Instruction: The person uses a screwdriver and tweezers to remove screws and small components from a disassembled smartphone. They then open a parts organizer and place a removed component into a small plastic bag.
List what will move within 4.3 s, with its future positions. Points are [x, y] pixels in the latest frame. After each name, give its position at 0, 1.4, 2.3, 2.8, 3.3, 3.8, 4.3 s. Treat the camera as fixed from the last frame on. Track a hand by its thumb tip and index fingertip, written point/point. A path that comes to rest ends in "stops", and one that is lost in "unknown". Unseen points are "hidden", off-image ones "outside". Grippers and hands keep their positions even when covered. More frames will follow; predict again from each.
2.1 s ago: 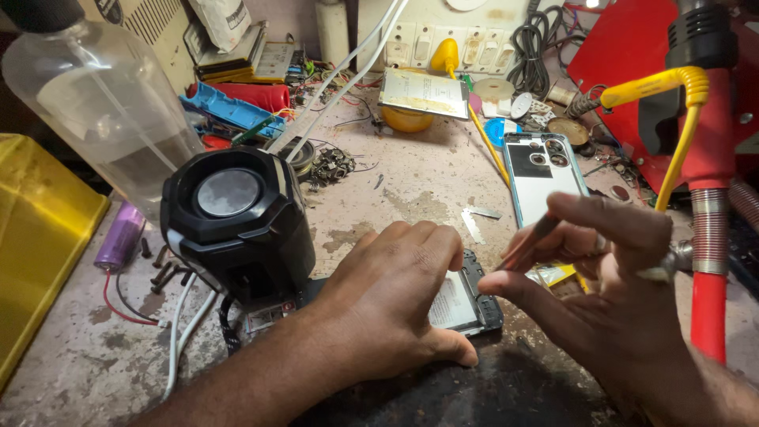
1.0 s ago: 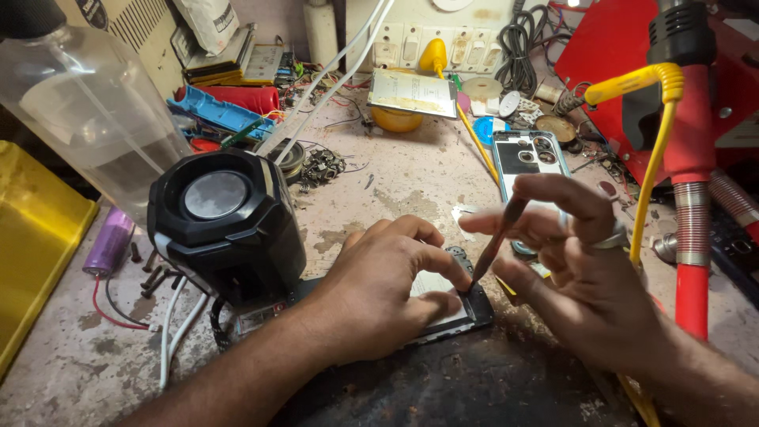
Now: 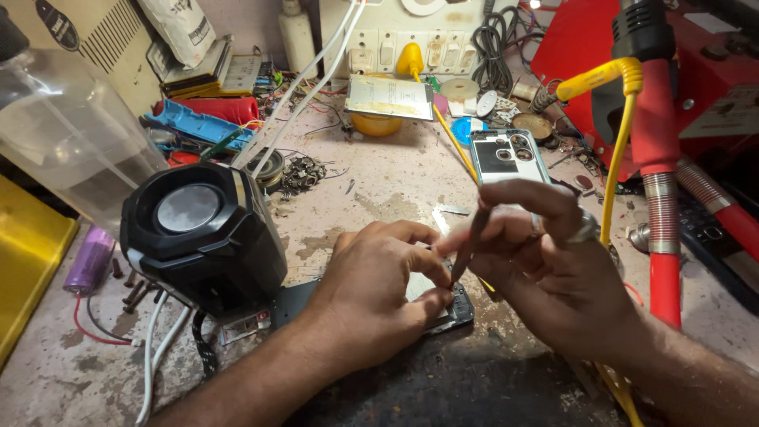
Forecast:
small orange precision screwdriver: [467, 248] [519, 190] [576, 165] [560, 168] [557, 167] [580, 156] [569, 159]
disassembled black smartphone with exposed battery: [409, 300] [311, 306] [368, 313] stops
left hand: [443, 308]/[445, 292] [442, 281]/[444, 257] [440, 255]/[438, 270] [476, 283]/[463, 291] [446, 278]/[424, 294] [486, 227]/[480, 229] [434, 257]/[435, 262]
right hand: [470, 265]/[483, 190] [505, 209]/[556, 126] [548, 183]/[641, 124] [534, 176]/[620, 120] [533, 177]/[618, 113] [554, 168]/[657, 112] [539, 169]/[630, 114]

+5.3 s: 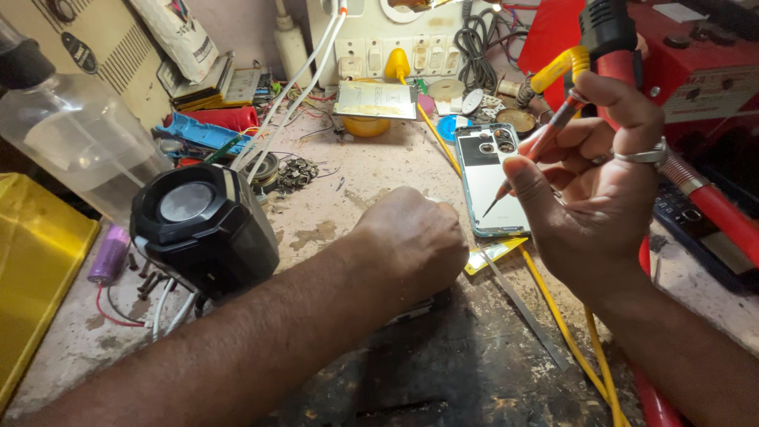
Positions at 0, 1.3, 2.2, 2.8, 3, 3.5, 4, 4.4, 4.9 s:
small orange precision screwdriver: [533, 153] [561, 137] [535, 153] [583, 129] [570, 135] [466, 225] [470, 250] [475, 250] [459, 280]
disassembled black smartphone with exposed battery: [409, 311] [409, 311] [409, 311] [409, 311] [409, 311] [387, 288] [392, 292] stops
left hand: [433, 268]/[420, 261] [423, 224]/[416, 227] [415, 261]/[406, 255] [473, 213]/[483, 200] [466, 196]/[454, 206] [429, 327]/[417, 259] [430, 334]/[424, 276] [434, 336]/[428, 275] [436, 335]/[441, 281]
right hand: [509, 163]/[582, 97] [530, 151]/[622, 93] [507, 163]/[585, 98] [559, 159]/[659, 107] [528, 156]/[622, 93] [463, 246]/[488, 171] [468, 273]/[504, 193] [476, 273]/[510, 195] [470, 303]/[494, 246]

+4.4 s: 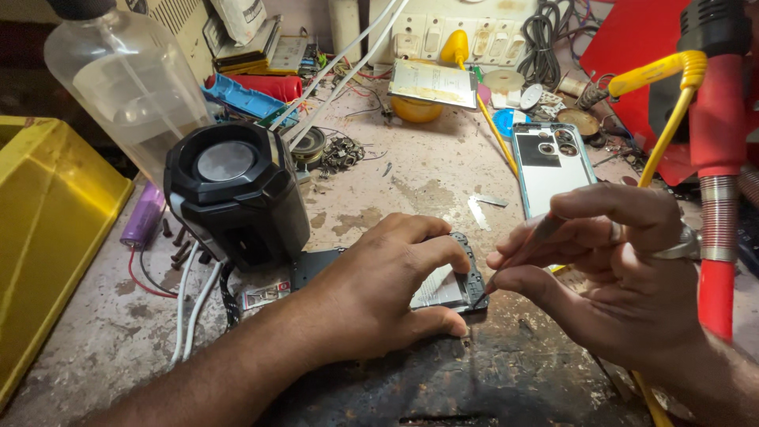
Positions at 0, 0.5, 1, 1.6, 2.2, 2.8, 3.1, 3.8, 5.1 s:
small orange precision screwdriver: [519, 255] [501, 285] [508, 270] [501, 246] [503, 254] [518, 235] [535, 206] [573, 167] [512, 234]
disassembled black smartphone with exposed battery: [421, 287] [421, 290] [420, 291] [420, 291] [417, 290] [374, 276] [374, 276] [374, 276] [409, 277]
left hand: [462, 339]/[462, 274] [464, 338]/[474, 282] [463, 337]/[460, 300] [455, 329]/[469, 304] [455, 325]/[470, 300] [457, 309]/[462, 294] [465, 305]/[460, 283] [453, 315]/[447, 315] [453, 288]/[443, 268]
right hand: [515, 279]/[570, 201] [508, 310]/[549, 255] [513, 282]/[549, 213] [511, 287]/[538, 200] [499, 279]/[540, 189] [512, 263]/[549, 173] [517, 232]/[570, 140] [546, 189]/[623, 115] [505, 265]/[544, 172]

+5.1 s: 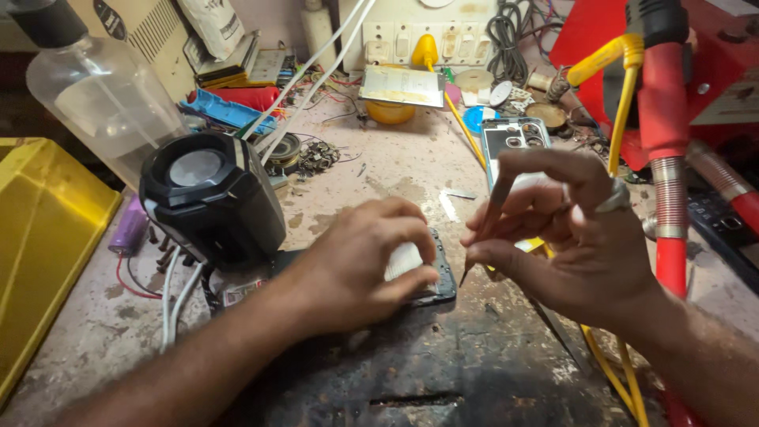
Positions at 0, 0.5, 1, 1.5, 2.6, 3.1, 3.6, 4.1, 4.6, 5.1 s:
small orange precision screwdriver: [485, 225] [488, 240] [482, 259] [479, 248] [469, 234] [534, 243] [527, 230] [526, 227] [510, 223] [518, 216]
disassembled black smartphone with exposed battery: [391, 273] [394, 280] [393, 280] [367, 281] [355, 275] stops
long metal tweezers: [550, 326] [550, 326] [550, 326] hidden hidden [560, 335] [572, 383] stops
left hand: [435, 281]/[426, 263] [445, 325]/[438, 271] [446, 322]/[441, 272] [447, 303]/[456, 288] [452, 300]/[445, 290] [440, 305]/[440, 291] [450, 295]/[446, 288] [445, 295]/[449, 289] [455, 289]/[445, 286] [448, 307]/[445, 302]
right hand: [482, 255]/[511, 163] [479, 273]/[519, 182] [476, 306]/[518, 215] [491, 257]/[494, 192] [470, 261]/[474, 183] [493, 262]/[491, 231] [498, 246]/[509, 231] [500, 247]/[514, 232] [489, 232]/[499, 219] [490, 221]/[497, 212]

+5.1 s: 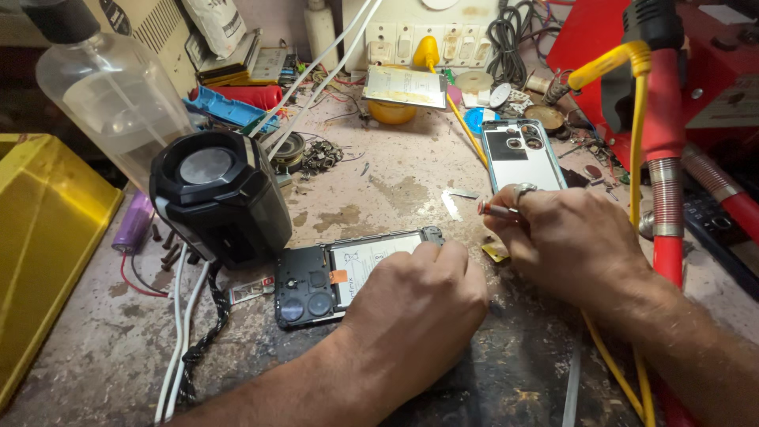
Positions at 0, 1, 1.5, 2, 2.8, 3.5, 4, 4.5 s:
small orange precision screwdriver: [515, 216] [545, 200] [568, 186] [548, 189] [485, 235] [491, 234] [487, 244] [486, 249]
left hand: [447, 305]/[444, 300] [466, 290]/[457, 272] [450, 298]/[437, 298] [447, 276]/[433, 267] [433, 291]/[442, 275] [430, 289]/[450, 285] [433, 289]/[451, 282] [437, 295]/[449, 286]
right hand: [487, 220]/[494, 211] [530, 200]/[539, 195] [522, 179]/[525, 178] [508, 196]/[510, 186] [492, 254]/[503, 154] [492, 249]/[532, 181] [494, 259]/[527, 190] [477, 284]/[517, 204]

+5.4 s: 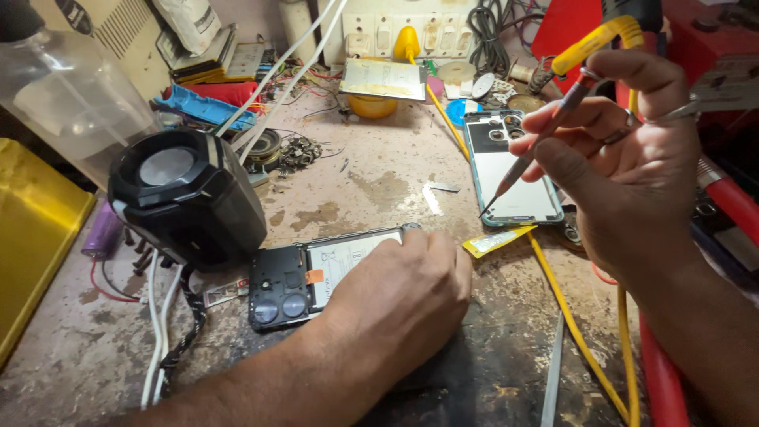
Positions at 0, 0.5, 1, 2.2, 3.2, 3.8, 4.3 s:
small orange precision screwdriver: [540, 142] [580, 121] [509, 170] [428, 225] stops
disassembled black smartphone with exposed battery: [340, 275] [340, 275] [340, 275] [375, 264] stops
left hand: [438, 292]/[432, 277] [484, 226]/[455, 224] [416, 246]/[404, 208] [428, 310]/[409, 230] [433, 312]/[415, 235] [434, 307]/[417, 231] [434, 302]/[416, 229]
right hand: [542, 146]/[597, 69] [585, 126]/[655, 71] [510, 171]/[541, 149] [466, 299]/[462, 279] [488, 296]/[467, 274] [507, 285]/[503, 281] [556, 255]/[562, 240]

